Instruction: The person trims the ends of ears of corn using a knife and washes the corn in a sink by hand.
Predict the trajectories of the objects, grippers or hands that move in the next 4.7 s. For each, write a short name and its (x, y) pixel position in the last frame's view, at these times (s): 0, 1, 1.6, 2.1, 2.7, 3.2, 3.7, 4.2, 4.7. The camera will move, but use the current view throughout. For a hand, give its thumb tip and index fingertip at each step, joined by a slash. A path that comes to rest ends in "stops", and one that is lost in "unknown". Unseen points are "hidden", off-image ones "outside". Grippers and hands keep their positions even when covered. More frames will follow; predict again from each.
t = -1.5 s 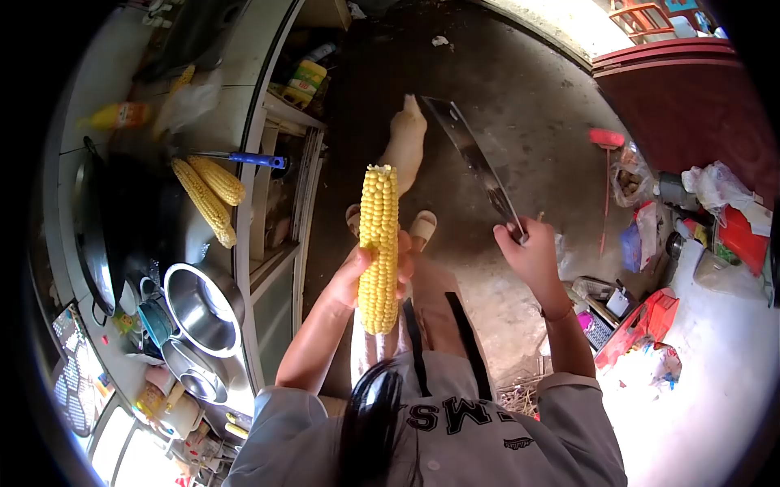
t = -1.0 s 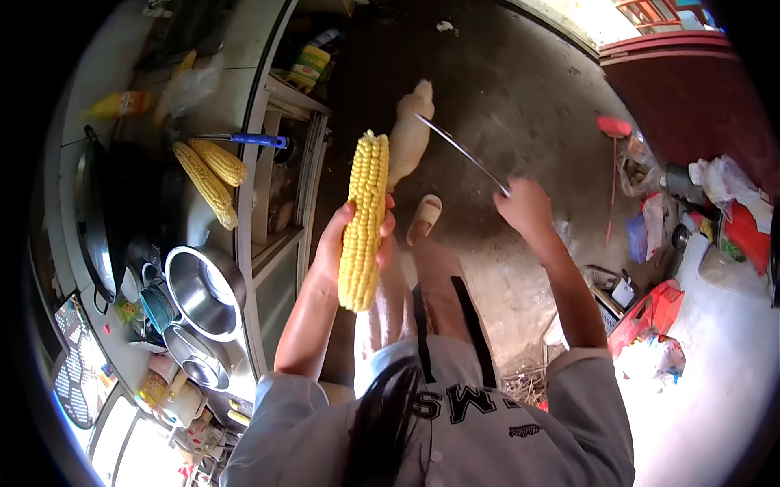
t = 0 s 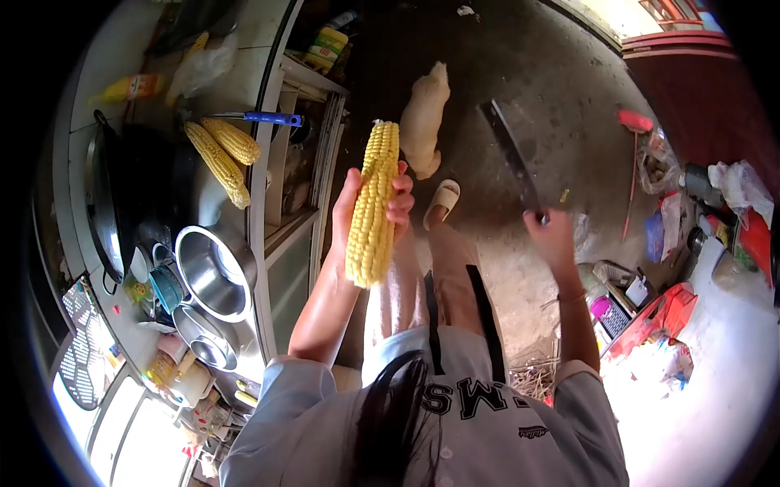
steel cleaver: (514, 161) (478, 175) (346, 259) (318, 315) (305, 278) (369, 152) (387, 114) (365, 105) (410, 115)
husked ear of corn: (373, 205) (287, 265) (267, 401) (243, 386) (252, 383) stops
husked ear of corn: (213, 156) (213, 156) (213, 156) (213, 156) (213, 156) (206, 145) (187, 158) (203, 167) (227, 178)
left hand: (348, 169)/(406, 166) (266, 273)/(280, 238) (265, 399)/(262, 403) (251, 387)/(244, 391) (217, 391)/(211, 388) (214, 146)/(192, 158) (180, 162)/(186, 165) (147, 195)/(179, 158) (157, 198)/(221, 147)
right hand: (531, 210)/(535, 215) (483, 238)/(495, 252) (373, 289)/(388, 303) (331, 324)/(342, 338) (323, 309)/(335, 323) (379, 200)/(388, 211) (387, 163)/(393, 172) (359, 167)/(366, 180) (393, 174)/(403, 189)

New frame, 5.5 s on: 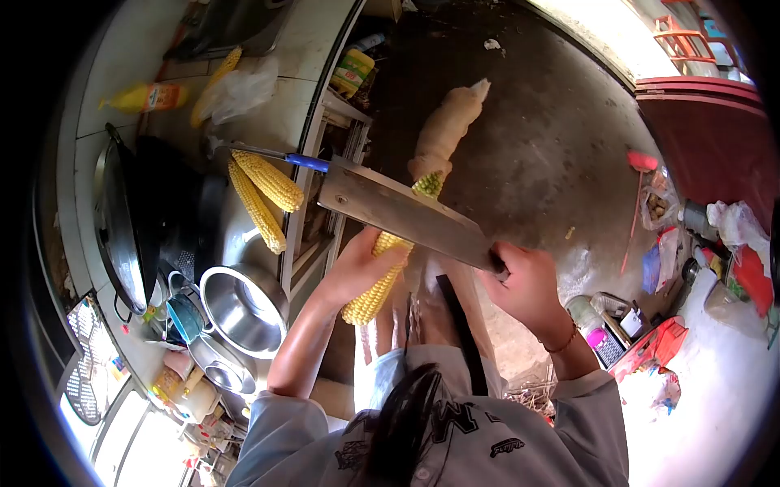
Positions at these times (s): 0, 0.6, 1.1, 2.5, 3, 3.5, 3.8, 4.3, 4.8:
steel cleaver: (412, 215) (426, 220) (536, 220) (448, 204) (531, 179) (504, 191) (428, 250) (407, 264) (367, 316)
husked ear of corn: (388, 256) (394, 252) (465, 201) (428, 259) (416, 253) (404, 245) (426, 188) (428, 201) (438, 218)
left hand: (406, 255)/(406, 237) (415, 266)/(417, 255) (445, 222)/(441, 204) (438, 211)/(441, 193) (374, 212)/(430, 210) (402, 252)/(418, 196) (433, 265)/(420, 202) (409, 285)/(391, 220) (431, 303)/(426, 239)
right hand: (482, 269)/(495, 261) (486, 266)/(498, 265) (518, 247)/(524, 259) (522, 241)/(530, 247) (536, 233)/(543, 246) (518, 244)/(526, 254) (522, 266)/(529, 266) (513, 255)/(519, 262) (486, 283)/(493, 277)

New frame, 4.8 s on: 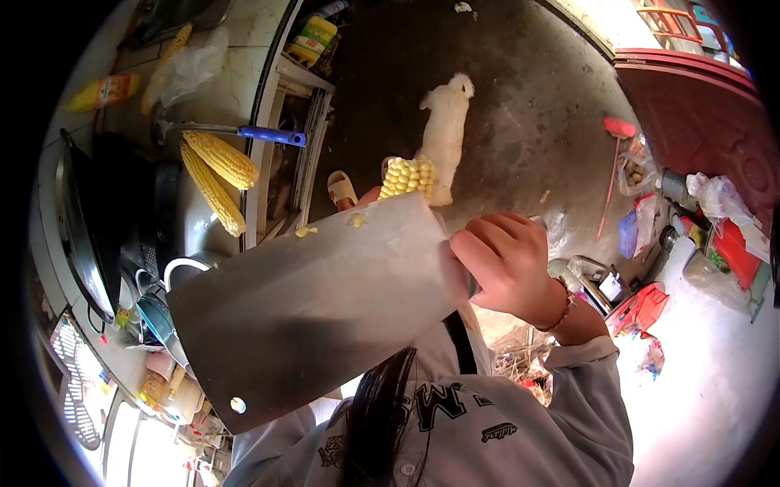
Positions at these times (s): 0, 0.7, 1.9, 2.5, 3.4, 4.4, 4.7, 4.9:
steel cleaver: (327, 304) (336, 250) (323, 264) (446, 73) (457, 152) (300, 243) (299, 276) (325, 272)
husked ear of corn: (405, 183) (369, 294) (406, 181) (369, 255) (330, 172) (194, 417) (241, 418) (247, 394)
left hand: (400, 284)/(391, 208) (415, 277)/(411, 208) (407, 272)/(408, 216) (395, 293)/(404, 222) (284, 106)/(339, 100) (166, 442)/(160, 434) (227, 439)/(220, 423) (238, 401)/(233, 405)
right hand: (465, 257)/(473, 250) (438, 213)/(448, 208) (456, 252)/(468, 239) (496, 158)/(504, 161) (460, 220)/(470, 235) (344, 289)/(356, 297) (339, 306)/(347, 310) (360, 303)/(366, 306)

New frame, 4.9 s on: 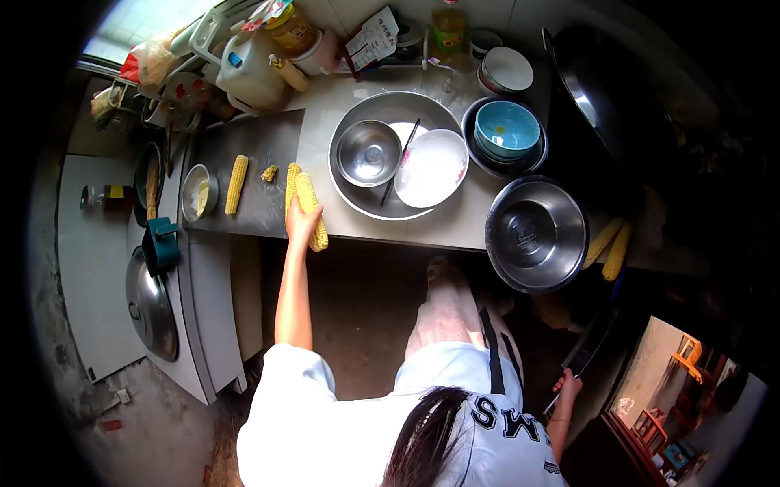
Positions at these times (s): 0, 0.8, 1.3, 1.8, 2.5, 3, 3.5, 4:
steel cleaver: (587, 346) (590, 348) (593, 364) (631, 346) (641, 367) (648, 366) (626, 357) (617, 349)
husked ear of corn: (602, 242) (602, 242) (611, 236) (664, 313) (667, 344) (647, 341) (620, 348) (617, 344)
left hand: (321, 207)/(301, 192) (552, 275)/(566, 265) (604, 258)/(601, 246) (662, 335)/(652, 324) (662, 351)/(655, 355) (635, 349)/(637, 335) (606, 345)/(610, 336) (602, 345)/(606, 333)
right hand: (566, 369)/(567, 373) (569, 364)/(568, 372) (578, 383)/(575, 388) (614, 367)/(612, 371) (624, 382)/(621, 387) (642, 384)/(640, 393) (622, 379)/(617, 384) (610, 374)/(605, 380)

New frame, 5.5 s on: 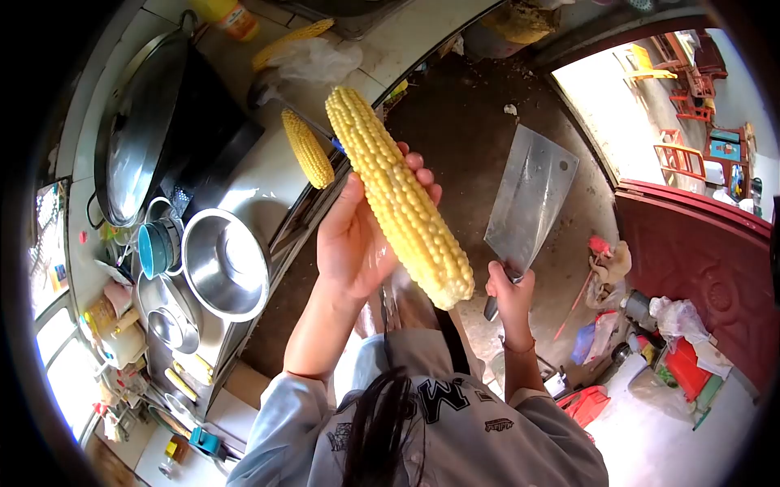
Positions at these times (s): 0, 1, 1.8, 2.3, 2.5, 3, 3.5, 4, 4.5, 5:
steel cleaver: (529, 205) (354, 237) (316, 269) (409, 203) (457, 204) (454, 153) (523, 195) (581, 209) (524, 172) (453, 189)
husked ear of corn: (399, 198) (222, 318) (193, 354) (204, 365) stops
husked ear of corn: (308, 150) (308, 150) (308, 150) (308, 150) (303, 139) (317, 193) (447, 187) (435, 199) (429, 187) (414, 211)
left hand: (349, 170)/(403, 146) (161, 371)/(167, 350) (176, 369)/(174, 366) (300, 183)/(268, 175) (321, 155)/(294, 152) (328, 241)/(307, 196) (429, 224)/(420, 183) (424, 231)/(413, 198) (423, 223)/(412, 199) (414, 241)/(409, 220)
right hand: (492, 261)/(493, 271) (368, 299)/(378, 310) (328, 315)/(339, 323) (398, 261)/(406, 266) (437, 262)/(445, 266) (450, 220)/(467, 233) (525, 224)/(533, 240) (532, 232)/(537, 248) (532, 223)/(539, 237) (482, 220)/(486, 223)

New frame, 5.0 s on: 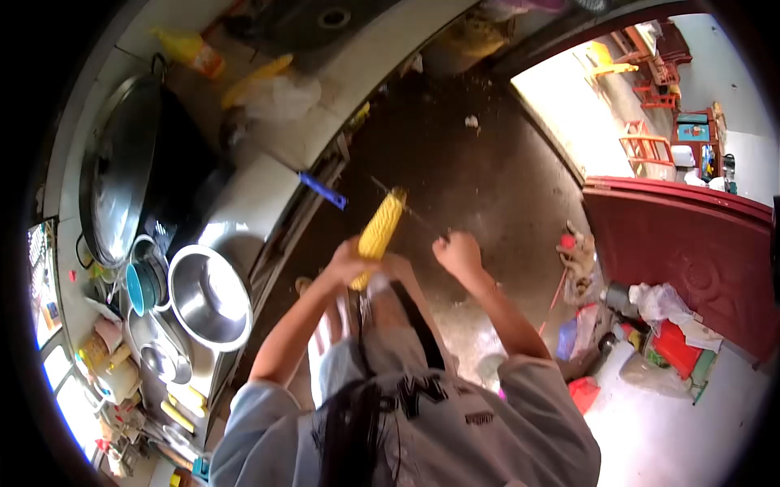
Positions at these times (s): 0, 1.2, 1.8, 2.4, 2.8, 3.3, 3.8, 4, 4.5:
steel cleaver: (411, 212) (512, 177) (495, 187) (464, 198) (461, 196) (451, 169) (359, 261) (386, 239) (420, 195)
husked ear of corn: (378, 235) (370, 210) (355, 250) (337, 265) (361, 261) (357, 261) (361, 295) (343, 269) (356, 286)
left hand: (379, 263)/(374, 244) (370, 241)/(361, 205) (357, 298)/(377, 230) (319, 308)/(361, 259) (362, 306)/(353, 241) (367, 296)/(360, 247) (369, 302)/(360, 261) (356, 284)/(352, 255) (366, 318)/(364, 276)
right hand: (440, 238)/(445, 240) (478, 244)/(492, 267) (461, 263)/(476, 276) (448, 272)/(463, 289) (452, 267)/(468, 285) (487, 213)/(495, 216) (446, 265)/(453, 269) (450, 254)/(456, 258) (457, 237)/(463, 236)

